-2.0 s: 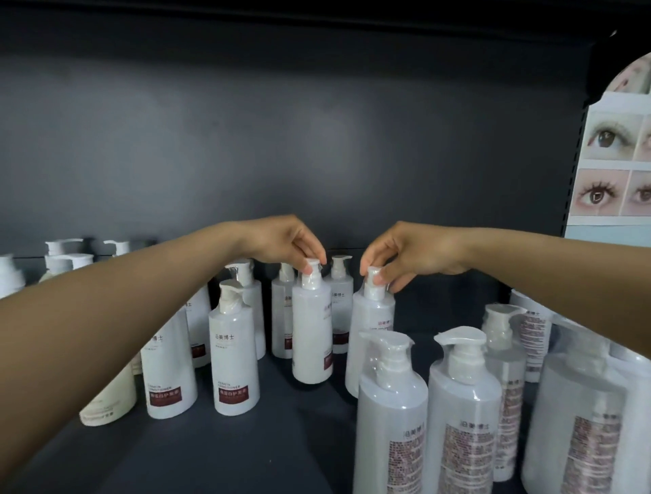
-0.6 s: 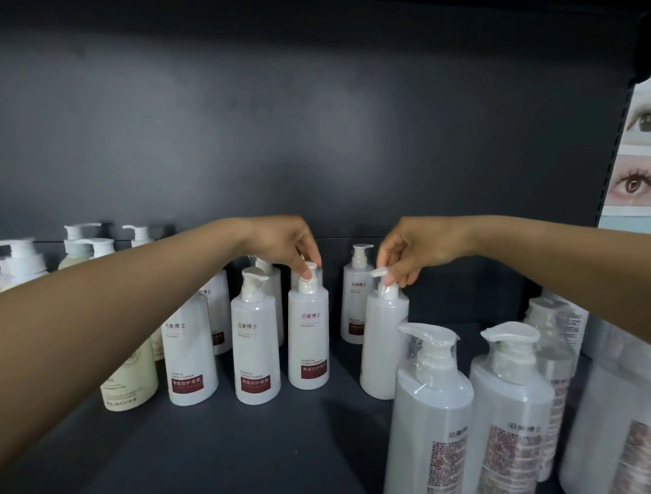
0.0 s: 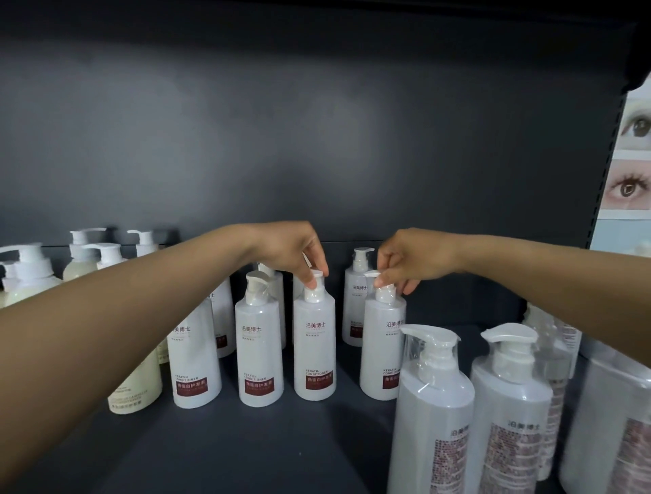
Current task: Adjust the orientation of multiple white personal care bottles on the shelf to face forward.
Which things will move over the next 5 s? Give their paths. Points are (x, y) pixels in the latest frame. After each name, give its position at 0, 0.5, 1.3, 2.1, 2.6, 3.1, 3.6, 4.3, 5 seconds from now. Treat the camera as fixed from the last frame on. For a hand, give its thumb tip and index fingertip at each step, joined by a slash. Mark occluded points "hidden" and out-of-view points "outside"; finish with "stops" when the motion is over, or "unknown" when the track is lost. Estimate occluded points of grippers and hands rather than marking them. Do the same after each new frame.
white pump bottle: (382, 340) (378, 341) (389, 320) stops
white pump bottle: (547, 387) (547, 387) (547, 387) (560, 396) (524, 377) (445, 315) (439, 315) (431, 310) (402, 300)
white pump bottle: hidden hidden (590, 308) (586, 298) (573, 304) (512, 311) (503, 312) (501, 310) (455, 300)
left hand: (316, 285)/(328, 274) (315, 288)/(328, 277) (464, 251)/(468, 232) (556, 313)/(573, 301) (524, 295)/(523, 286) (451, 266)/(450, 261) (431, 273)/(445, 266) (430, 264)/(428, 260) (405, 256)/(398, 250)
right hand: (372, 283)/(383, 282) (376, 300)/(379, 285) (558, 244)/(542, 225) (575, 283)/(548, 272) (567, 274)/(557, 275) (508, 265)/(496, 264) (522, 274)/(486, 265) (502, 269)/(488, 266) (459, 260)/(444, 257)

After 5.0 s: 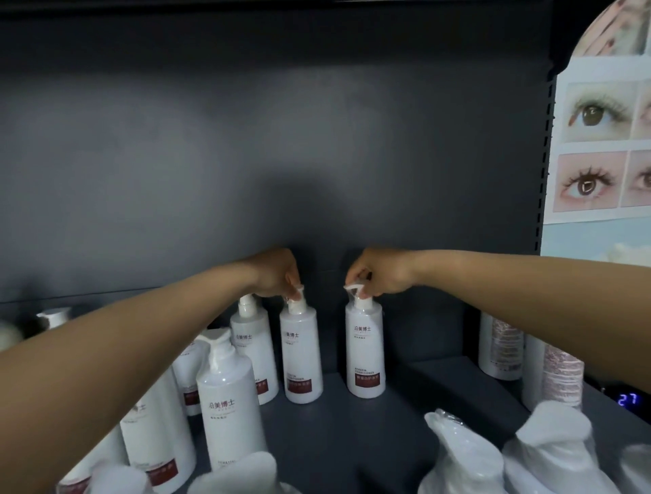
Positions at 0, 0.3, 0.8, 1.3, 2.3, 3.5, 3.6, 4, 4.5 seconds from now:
white pump bottle: (300, 346) (306, 360) stops
white pump bottle: (500, 344) (500, 344) (500, 344) (500, 344) (444, 334) (423, 334) (424, 334) (421, 337) (419, 346)
white pump bottle: (554, 375) (554, 375) (554, 375) (554, 375) (516, 336) (480, 331) (478, 331) stops
left hand: (298, 295)/(296, 285) (316, 285)/(315, 252) (452, 286)/(440, 240) (511, 277)/(503, 249) (439, 277)/(423, 283) (421, 284)/(417, 283) (422, 284)/(419, 285) (421, 286)/(418, 285) (378, 296)/(378, 274)
right hand: (361, 295)/(349, 291) (400, 282)/(383, 244) (573, 295)/(536, 251) (595, 301)/(549, 286) (492, 284)/(512, 287) (474, 287)/(457, 272) (472, 286)/(453, 272) (466, 288)/(448, 273) (470, 293)/(448, 273)

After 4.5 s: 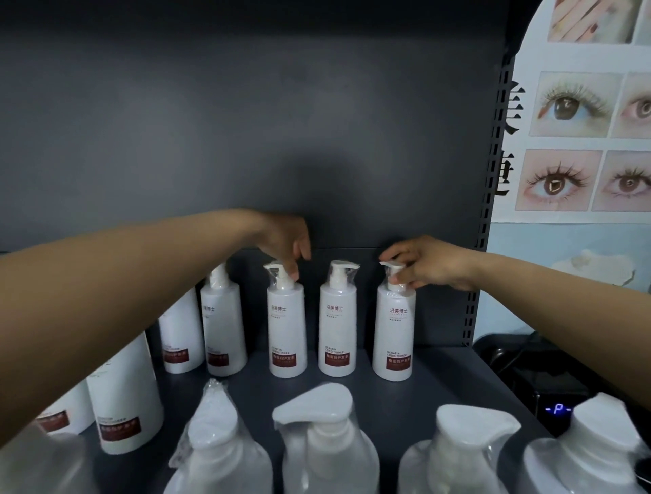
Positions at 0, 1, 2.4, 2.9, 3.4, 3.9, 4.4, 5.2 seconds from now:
white pump bottle: (394, 325) hidden (389, 340) stops
white pump bottle: outside outside (108, 474) (115, 466) (179, 379) (190, 375) (193, 385) (193, 385)
white pump bottle: (217, 448) (217, 448) (200, 488) (219, 455) (270, 378) (265, 373) stops
white pump bottle: (328, 446) (328, 446) (328, 446) (328, 446) (328, 446) (328, 446) (328, 446) outside
left hand: (297, 278)/(309, 257) (35, 410)/(109, 364) (48, 405)/(138, 359) (100, 369)/(129, 356) (187, 310)/(186, 306) (195, 310)/(205, 297) (3, 367)/(88, 331) outside
right hand: (391, 283)/(379, 262) outside/(112, 405) (165, 392)/(182, 371) (205, 372)/(202, 355) (256, 315)/(256, 304) (250, 315)/(254, 301) (247, 446)/(245, 377) (154, 425)/(161, 403)

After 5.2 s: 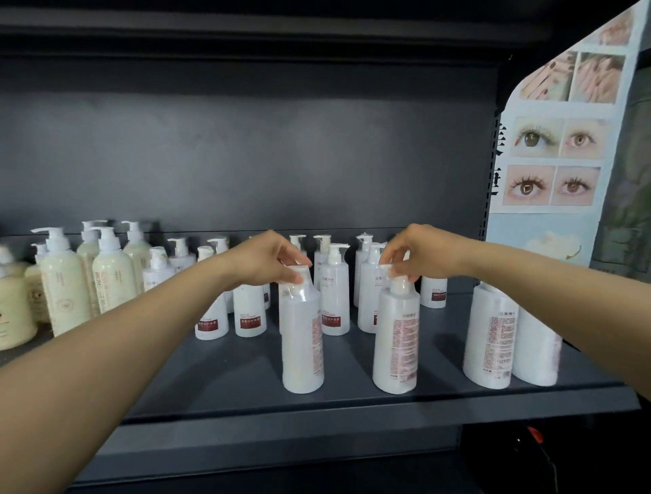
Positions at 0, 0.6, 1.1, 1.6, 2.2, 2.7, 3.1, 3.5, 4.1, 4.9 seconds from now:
white pump bottle: (301, 332) (316, 329) (321, 328) (330, 326) (435, 272) (406, 291) (412, 300) stops
white pump bottle: (396, 334) (391, 330) (392, 324) (399, 315) (485, 250) (467, 268) (506, 280) stops
white pump bottle: (490, 334) (490, 334) (490, 334) (490, 334) (490, 334) (490, 334) (490, 334) (488, 329) (484, 325) (481, 309)
white pump bottle: (537, 344) (537, 344) (537, 344) (537, 344) (537, 344) (537, 344) (537, 344) (536, 328) (540, 318) (490, 268)
left hand: (303, 279)/(312, 265) (313, 289)/(333, 263) (334, 284)/(328, 266) (339, 271)/(351, 264) (441, 226)/(445, 222) (414, 252)/(418, 248) (421, 250)/(427, 242) (504, 284)/(521, 263) (502, 272)/(509, 257) (494, 260)/(499, 249)
right hand: (387, 270)/(380, 268) (405, 287)/(372, 278) (382, 277)/(422, 263) (402, 272)/(397, 268) (480, 222)/(475, 218) (451, 256)/(446, 251) (466, 233)/(458, 225) (562, 287)/(538, 272) (557, 274)/(542, 268) (488, 242)/(478, 238)

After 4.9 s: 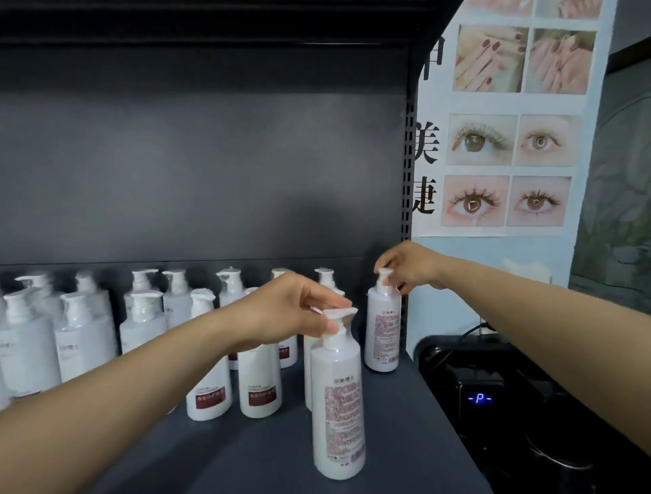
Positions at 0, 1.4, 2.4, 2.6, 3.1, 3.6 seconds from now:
white pump bottle: (338, 397) (352, 401) (355, 399) (371, 400) (390, 351) (388, 352)
white pump bottle: (382, 322) (383, 323) (396, 328) (396, 328) hidden hidden
left hand: (338, 328)/(355, 307) (365, 323)/(359, 300) (351, 332)/(383, 313) (375, 331)/(386, 319) (406, 300)/(397, 300) (404, 299)/(392, 296)
right hand: (388, 284)/(376, 277) (369, 287)/(375, 284) (393, 294)/(383, 265) (404, 298)/(392, 265) (444, 289)/(426, 247) (439, 296)/(422, 255)

